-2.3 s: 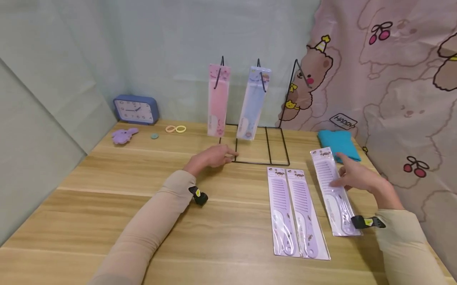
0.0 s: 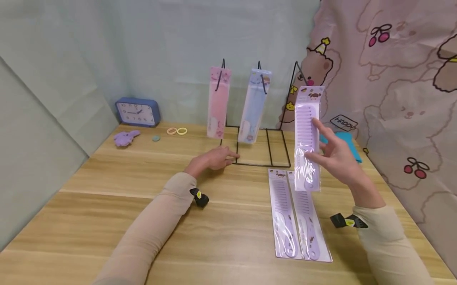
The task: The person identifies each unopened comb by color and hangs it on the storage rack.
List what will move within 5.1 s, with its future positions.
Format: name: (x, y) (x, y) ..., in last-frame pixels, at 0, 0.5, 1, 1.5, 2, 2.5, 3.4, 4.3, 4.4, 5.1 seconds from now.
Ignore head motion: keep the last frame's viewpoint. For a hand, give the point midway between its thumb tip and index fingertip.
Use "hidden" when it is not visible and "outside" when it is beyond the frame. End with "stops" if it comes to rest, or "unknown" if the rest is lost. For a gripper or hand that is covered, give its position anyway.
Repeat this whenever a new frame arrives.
packaged purple comb: (308, 139) (302, 125) (292, 110) (289, 106) stops
packaged purple comb: (308, 215) (308, 215) (308, 215) (308, 215) (308, 215) (308, 215) (312, 205) (324, 142) (321, 144) (307, 143)
right hand: (303, 137) (294, 123) (285, 116) (282, 117) (288, 149) (296, 176) (301, 178) (324, 134) (321, 134) (306, 133)

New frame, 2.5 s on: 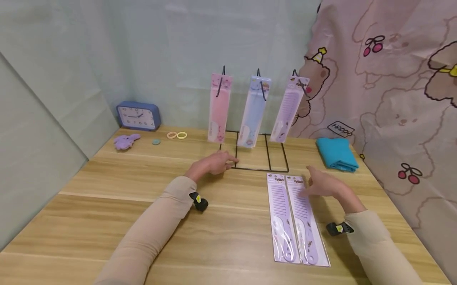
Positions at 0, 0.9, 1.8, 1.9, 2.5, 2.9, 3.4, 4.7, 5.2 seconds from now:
packaged purple comb: (306, 219) (309, 209) (321, 147) (318, 148) (305, 147) (297, 139) (292, 121) (289, 110) (289, 110)
right hand: (295, 180) (299, 182) (321, 139) (318, 138) (304, 137) (294, 133) (288, 119) (288, 134) (282, 170)

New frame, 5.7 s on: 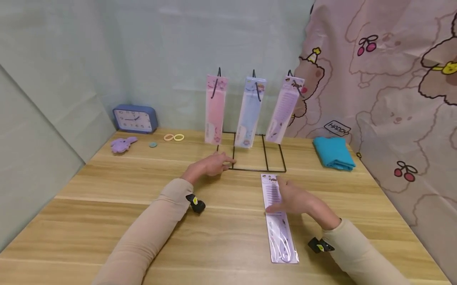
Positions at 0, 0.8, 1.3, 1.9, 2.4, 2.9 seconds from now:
packaged purple comb: (278, 218) (292, 213) (294, 179) (307, 145) (297, 144) (287, 123)
right hand: (265, 191) (278, 191) (292, 165) (305, 145) (295, 141) (284, 123)

